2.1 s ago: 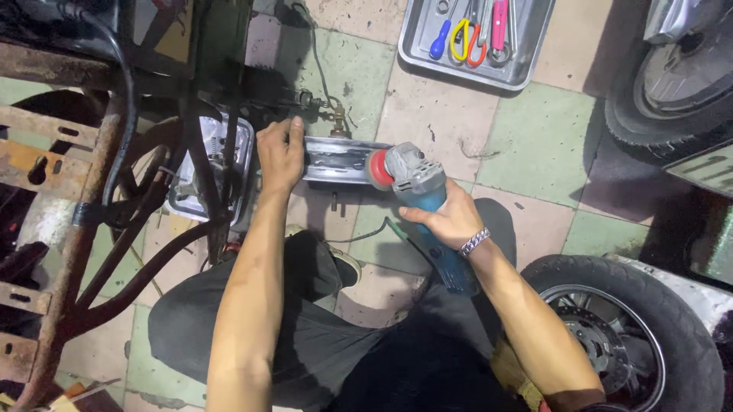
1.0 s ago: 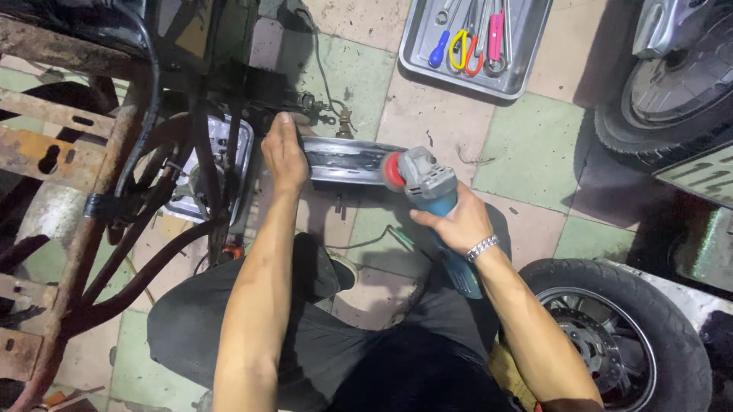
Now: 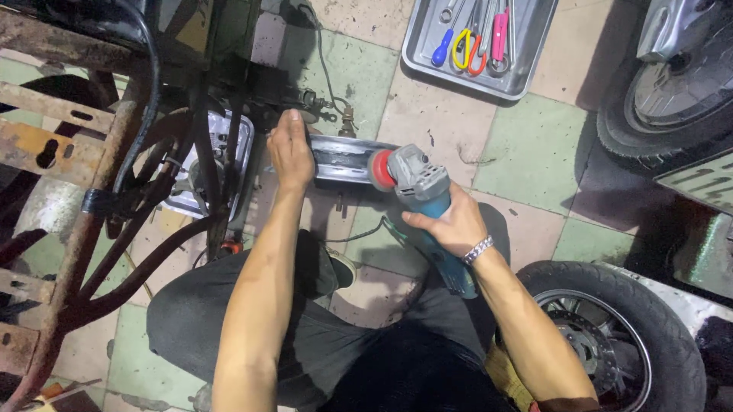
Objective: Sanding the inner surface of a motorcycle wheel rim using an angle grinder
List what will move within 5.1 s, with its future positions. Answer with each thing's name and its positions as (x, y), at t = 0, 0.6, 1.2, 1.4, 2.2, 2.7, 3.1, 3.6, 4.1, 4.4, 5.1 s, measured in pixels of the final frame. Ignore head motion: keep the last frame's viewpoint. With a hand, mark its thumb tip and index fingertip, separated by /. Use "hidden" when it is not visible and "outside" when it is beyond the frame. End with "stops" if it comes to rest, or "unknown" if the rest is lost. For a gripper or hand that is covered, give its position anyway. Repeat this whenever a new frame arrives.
blue and grey angle grinder with red wire brush: (432, 206) (430, 207) (427, 208) (424, 206) (423, 200) (439, 203) (450, 205) (448, 205) (444, 205) (431, 198) (464, 221)
bare silver wheel rim: (342, 159) (344, 160) (342, 162) (342, 161) (343, 158) (356, 157) (358, 155) (362, 156) (360, 154) (361, 153) (349, 155)
left hand: (295, 115)/(304, 118) (298, 112)/(301, 111) (296, 114)/(305, 118) (297, 115)/(306, 117) (303, 115)/(315, 121) (349, 118)/(346, 131) (344, 116)/(341, 131) (346, 117)/(342, 134) (334, 116)/(336, 113) (332, 111)/(336, 108) (348, 129)/(344, 130)
right hand: (402, 218)/(429, 195) (398, 216)/(426, 195) (396, 219)/(423, 196) (391, 218)/(419, 192) (390, 212)/(421, 187) (406, 216)/(439, 194) (419, 218)/(448, 198) (412, 216)/(445, 193) (408, 211)/(444, 190) (397, 210)/(433, 185) (429, 221)/(454, 210)

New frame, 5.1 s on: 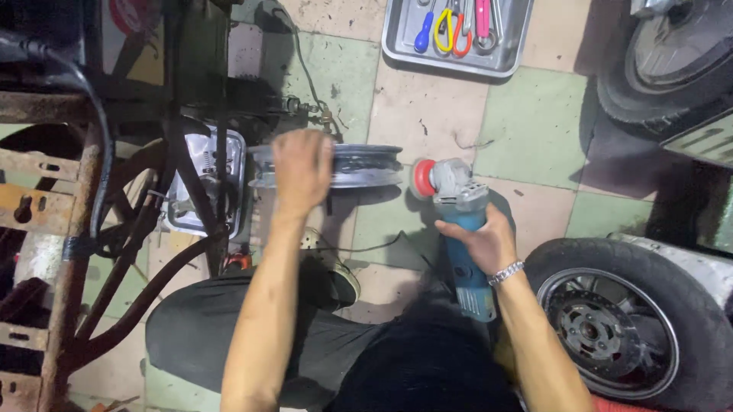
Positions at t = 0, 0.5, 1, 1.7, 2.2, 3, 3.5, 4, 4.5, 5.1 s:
blue and grey angle grinder with red wire brush: (464, 220) (421, 204) (418, 202) (429, 197) (427, 199) (424, 200) (414, 202) (411, 202) (405, 202) (433, 202)
left hand: (330, 139)/(327, 140) (291, 132)/(297, 145) (293, 127)/(300, 144) (287, 128)/(296, 148) (289, 130)/(296, 149) (288, 130)/(295, 148) (290, 131)/(297, 149) (287, 131)/(300, 151) (278, 135)/(309, 135) (281, 136)/(296, 133)
right hand: (425, 224)/(453, 208) (392, 210)/(413, 194) (390, 209)/(411, 187) (403, 203)/(430, 182) (402, 209)/(428, 188) (397, 210)/(422, 188) (387, 215)/(409, 190) (383, 214)/(405, 190) (379, 215)/(401, 189) (406, 207)/(427, 189)

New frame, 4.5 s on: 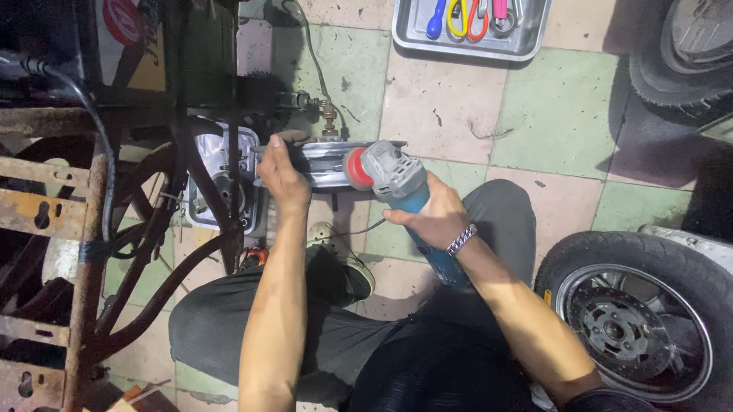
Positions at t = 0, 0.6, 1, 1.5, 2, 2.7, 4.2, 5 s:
blue and grey angle grinder with red wire brush: (410, 201) (442, 200) (460, 215) (494, 229) (462, 229) (442, 222) (445, 227) (454, 234)
bare silver wheel rim: (330, 165) (333, 167) (322, 170) (335, 179) (344, 183) (345, 184) (350, 185) (353, 181)
left hand: (275, 139)/(307, 137) (279, 140)/(296, 135) (380, 165)/(353, 143) (366, 151)/(347, 159) (289, 151)/(294, 151) (300, 151)/(305, 163) (318, 148)/(320, 168) (315, 146)/(319, 164)
right hand: (382, 215)/(407, 187) (412, 206)/(437, 186) (429, 220)/(454, 207) (464, 232)/(486, 219) (426, 238)/(450, 217) (407, 237)/(437, 208) (412, 241)/(443, 210) (414, 248)/(450, 215)

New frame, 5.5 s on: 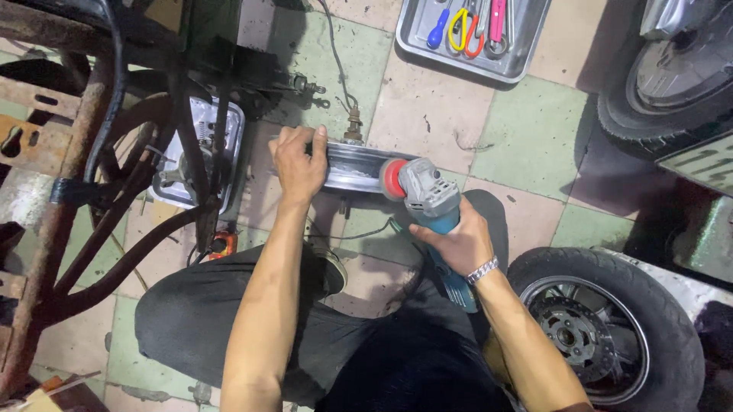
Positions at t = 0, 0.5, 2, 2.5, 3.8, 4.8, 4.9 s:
left hand: (323, 126)/(322, 144) (325, 127)/(324, 144) (344, 128)/(340, 149) (344, 128)/(340, 148) (334, 124)/(339, 153) stops

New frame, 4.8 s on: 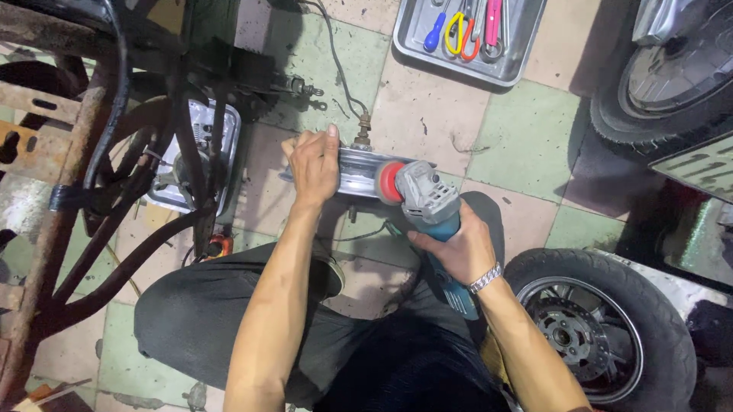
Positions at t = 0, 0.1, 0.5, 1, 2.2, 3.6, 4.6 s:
blue and grey angle grinder with red wire brush: (439, 225) (440, 224) (458, 229) (433, 218) (436, 218) (425, 216) (466, 227)
bare silver wheel rim: (356, 173) (357, 172) (342, 171) (345, 168) (347, 169) (346, 166) (330, 165)
left hand: (335, 126)/(338, 155) (334, 127)/(338, 155) (300, 121)/(297, 139) (328, 126)/(324, 146) (332, 125)/(328, 147) (303, 128)/(331, 131) (376, 195)/(360, 145)
right hand: (401, 236)/(436, 206) (405, 236)/(437, 207) (424, 233)/(454, 214) (402, 227)/(427, 206) (405, 231)/(434, 207) (390, 229)/(420, 197) (429, 228)/(457, 208)

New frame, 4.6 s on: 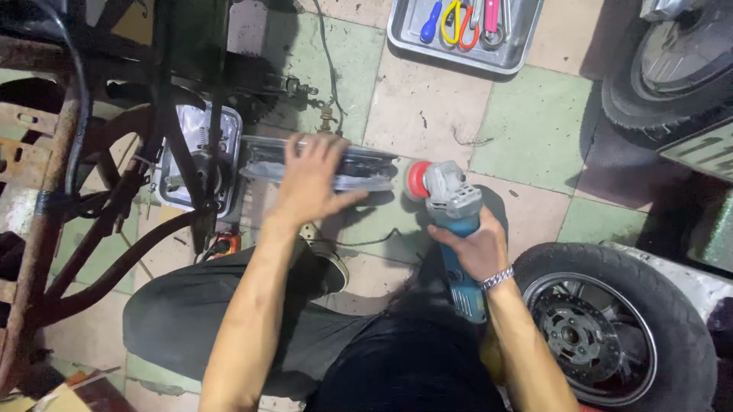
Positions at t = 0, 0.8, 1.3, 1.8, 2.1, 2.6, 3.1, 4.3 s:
blue and grey angle grinder with red wire brush: (458, 225) (439, 219) (417, 206) (414, 207) (407, 205) (414, 207) (409, 208) (408, 212)
left hand: (366, 194)/(349, 144) (276, 132)/(279, 158) (286, 130)/(289, 156) (285, 127)/(294, 155) (283, 128)/(298, 154) (283, 129)/(299, 154) (286, 128)/(300, 157) (291, 126)/(304, 156)
right hand: (419, 227)/(451, 205) (409, 224)/(427, 202) (386, 219)/(411, 192) (379, 219)/(408, 189) (374, 222)/(403, 189) (385, 217)/(416, 186) (379, 219)/(409, 189) (373, 228)/(408, 197)

